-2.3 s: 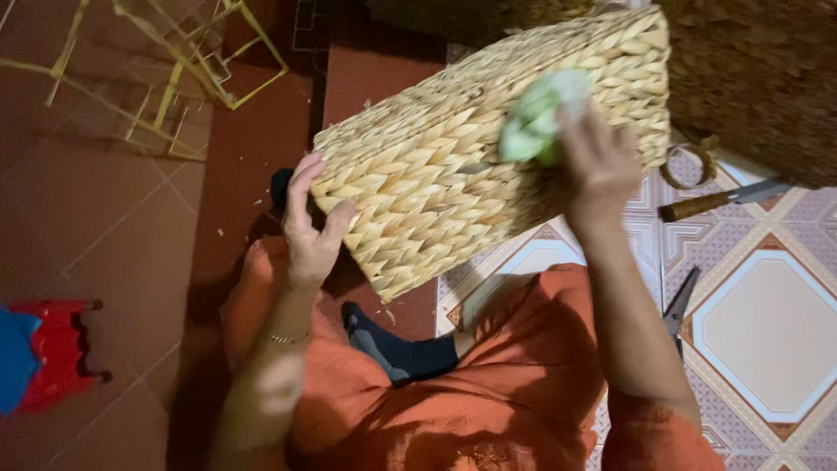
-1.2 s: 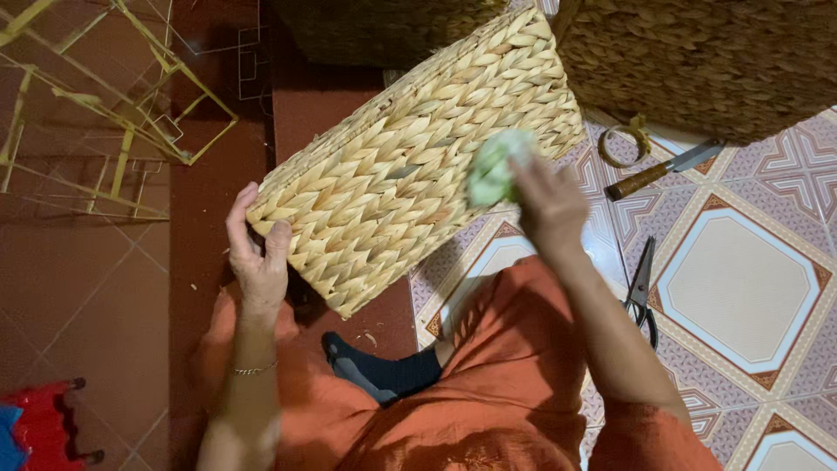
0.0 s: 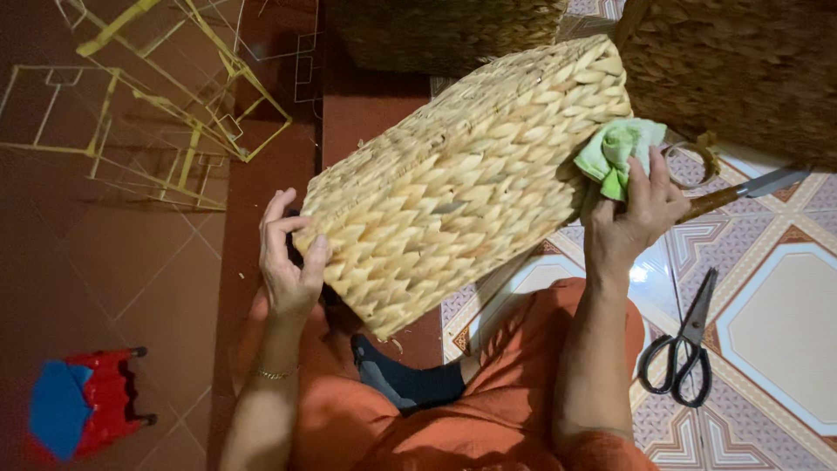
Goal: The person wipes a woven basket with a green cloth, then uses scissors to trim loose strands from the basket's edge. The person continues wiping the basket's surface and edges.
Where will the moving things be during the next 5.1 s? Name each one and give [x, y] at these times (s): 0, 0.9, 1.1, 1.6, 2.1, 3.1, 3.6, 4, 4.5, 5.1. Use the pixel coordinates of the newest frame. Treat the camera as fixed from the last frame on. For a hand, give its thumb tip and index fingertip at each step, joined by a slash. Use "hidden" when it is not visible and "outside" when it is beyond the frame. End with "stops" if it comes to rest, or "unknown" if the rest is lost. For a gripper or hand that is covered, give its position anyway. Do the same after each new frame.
light woven rectangular basket: [460, 183] [476, 178] [481, 171] [476, 174] [479, 178] [425, 190] [435, 181] [443, 176] stops
green cloth: [617, 154] [619, 165] [624, 163] [618, 164] [625, 162] [579, 84] [458, 194] [508, 195] [434, 260] [412, 266]
left hand: [325, 235]/[305, 214] [423, 122]/[426, 133] [464, 135]/[459, 131] [437, 121]/[437, 135] [470, 135]/[471, 133] [319, 215]/[327, 207] [291, 187]/[311, 183] [286, 181]/[307, 180] [287, 174]/[304, 178] [277, 174]/[301, 179]
right hand: [609, 184]/[625, 158] [608, 191]/[630, 168] [606, 188]/[628, 168] [607, 189]/[629, 165] [610, 184]/[637, 162] [580, 138]/[589, 74] [479, 214]/[472, 189] [516, 215]/[519, 191] [447, 277]/[442, 259] [429, 296]/[421, 262]

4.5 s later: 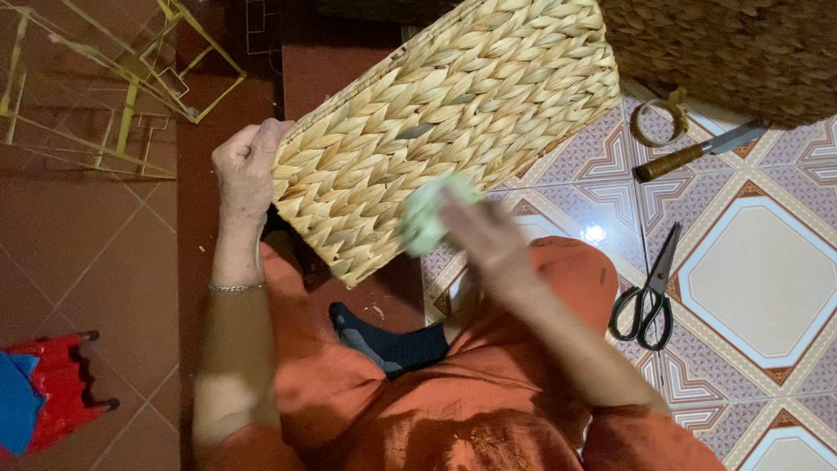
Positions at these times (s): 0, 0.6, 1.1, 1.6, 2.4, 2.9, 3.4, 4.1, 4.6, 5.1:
light woven rectangular basket: [438, 124] [442, 130] [439, 132] [438, 137] [442, 133] [447, 131] [444, 129] [450, 133] [464, 136] [466, 138]
green cloth: [434, 213] [413, 219] [449, 210] [621, 43] [470, 170] [513, 155] [421, 236] [538, 123] [469, 154] [663, 69]
left hand: [273, 123]/[290, 129] [261, 123]/[287, 130] [274, 128]/[292, 139] [280, 148]/[297, 145] [287, 147]/[302, 146] [281, 142]/[297, 140] [279, 138]/[294, 138] [284, 137]/[297, 131] [305, 160]/[318, 154] [306, 173]/[282, 153]
right hand: [447, 231]/[444, 211] [430, 250]/[424, 214] [463, 222]/[456, 204] [605, 104]/[626, 48] [500, 181]/[483, 163] [525, 178]/[526, 156] [442, 251]/[428, 234] [547, 156]/[549, 124] [496, 163]/[487, 151] [659, 81]/[660, 52]

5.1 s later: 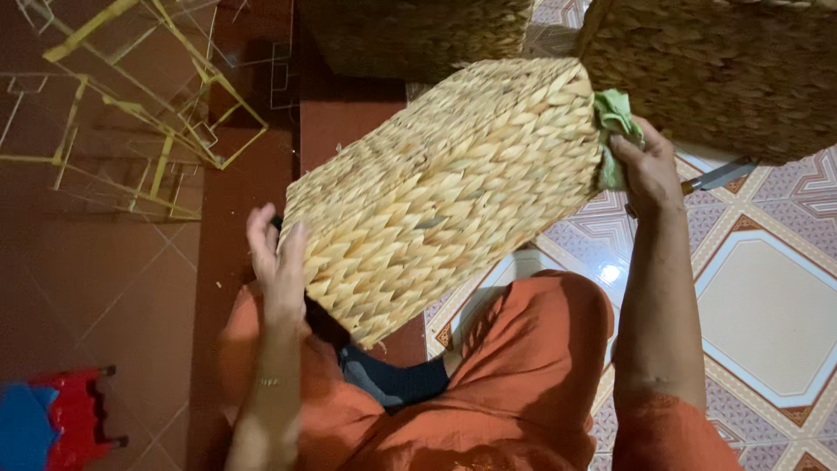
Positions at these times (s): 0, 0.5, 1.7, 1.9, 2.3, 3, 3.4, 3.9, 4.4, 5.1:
light woven rectangular basket: [442, 194] [441, 175] [305, 225] [332, 230] [335, 194] [340, 206] [313, 232] [316, 203] [302, 213] [305, 194]
green cloth: [615, 131] [637, 172] [421, 108] [376, 175] [224, 349] [200, 286] [362, 154] [227, 363] [435, 160] [289, 375]
left hand: [296, 228]/[277, 210] [253, 220]/[267, 200] [204, 273]/[197, 218] [204, 266]/[208, 220] [185, 260]/[199, 211] [159, 258]/[200, 218] [161, 261]/[194, 215] [137, 253]/[179, 209] [129, 247]/[175, 202] [109, 237]/[159, 192]
right hand: [612, 141]/[611, 117] [633, 199]/[634, 156] [445, 137]/[443, 104] [400, 199]/[387, 164] [283, 356]/[244, 339] [255, 309]/[212, 287] [386, 179]/[362, 157] [287, 368]/[250, 340] [440, 187]/[447, 155] [303, 386]/[293, 375]

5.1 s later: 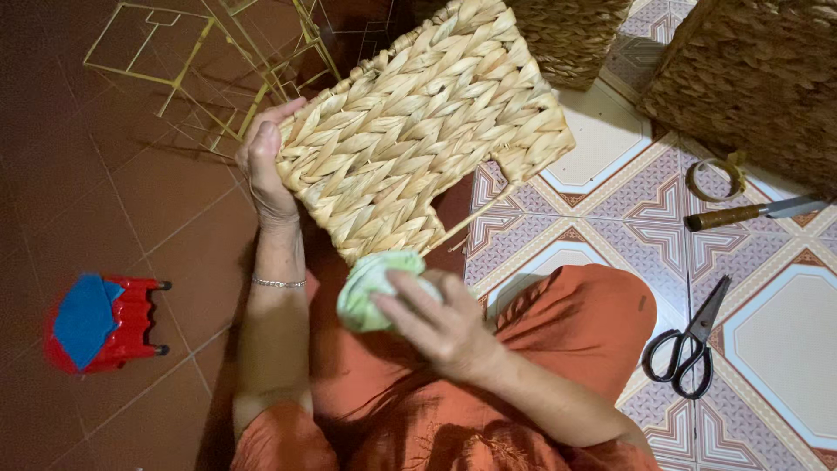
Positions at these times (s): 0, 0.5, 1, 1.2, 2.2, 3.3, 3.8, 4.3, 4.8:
light woven rectangular basket: [421, 131] [418, 142] [417, 147] [418, 145] [411, 137] [408, 137] [432, 131] [422, 155] [434, 153]
green cloth: [377, 288] [574, 157] [374, 324] [419, 304] [465, 236] [485, 121] [352, 205] [502, 55] [393, 116]
left hand: [264, 127]/[300, 104] [263, 129]/[300, 106] [258, 135]/[296, 110] [260, 135]/[299, 111] [397, 262]/[399, 249] [417, 267]/[420, 248] [427, 284]/[433, 262] [436, 289]/[442, 267] [432, 288]/[438, 266]
right hand: [383, 303]/[384, 285] [567, 207]/[585, 154] [386, 341]/[378, 316] [445, 320]/[434, 293] [484, 254]/[465, 230] [485, 151]/[499, 112] [382, 228]/[348, 205] [513, 92]/[511, 52] [435, 138]/[417, 105]

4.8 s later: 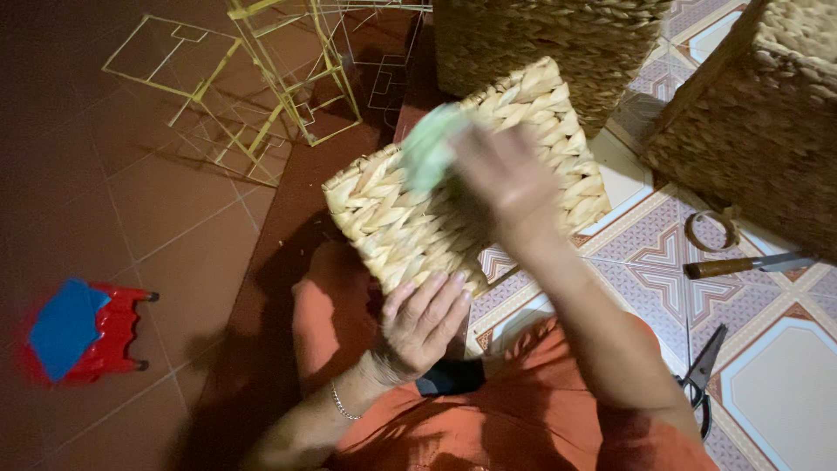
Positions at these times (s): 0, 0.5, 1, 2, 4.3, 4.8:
light woven rectangular basket: [464, 183] [456, 156] [413, 133] [404, 126] hidden hidden
green cloth: [432, 148] [416, 224] [550, 105] [506, 137] [378, 240] [370, 275]
left hand: [455, 314]/[463, 293] [437, 302]/[440, 291] [426, 258]/[426, 243] [349, 130]/[305, 84] unknown
right hand: [469, 170]/[457, 139] [455, 255]/[445, 207] [549, 134]/[563, 101] [508, 165]/[522, 120] [391, 261]/[381, 228] [382, 287]/[378, 262]

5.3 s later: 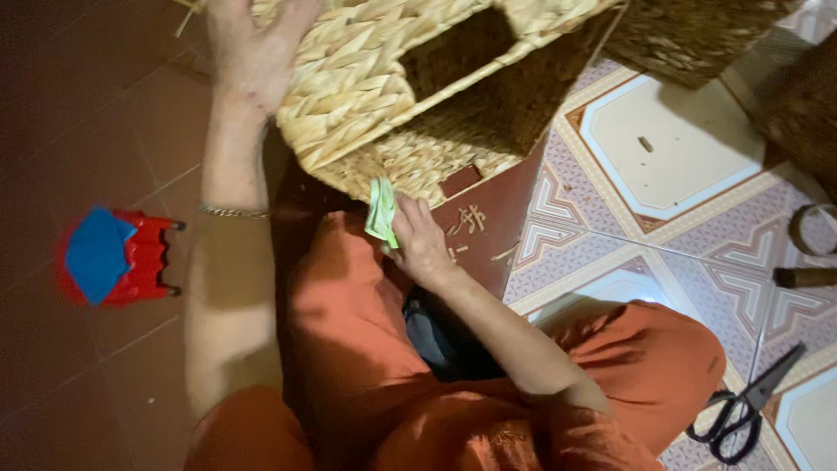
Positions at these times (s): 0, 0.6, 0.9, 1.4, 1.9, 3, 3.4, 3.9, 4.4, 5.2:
light woven rectangular basket: [432, 85] [445, 61] [435, 60] [430, 42] [437, 52] [445, 94] [508, 133] [459, 114] [440, 145] [516, 158]
green cloth: [381, 212] [624, 39] [548, 129] [618, 17] [642, 109] [643, 208] [486, 266] [685, 161] [659, 127] [710, 197]
left hand: outside outside outside outside [337, 41]/outside [294, 148]/[301, 107] [327, 145]/[338, 127] [307, 143]/[327, 139] [270, 142]/[310, 129] [346, 134]/[351, 119]
right hand: [391, 239]/[393, 202] [596, 102]/[617, 53] [534, 147]/[546, 132] [595, 87]/[610, 31] [623, 125]/[630, 106] [615, 221]/[625, 198] [477, 287]/[504, 245] [676, 169]/[683, 151] [653, 134]/[656, 124] [702, 200]/[716, 179]

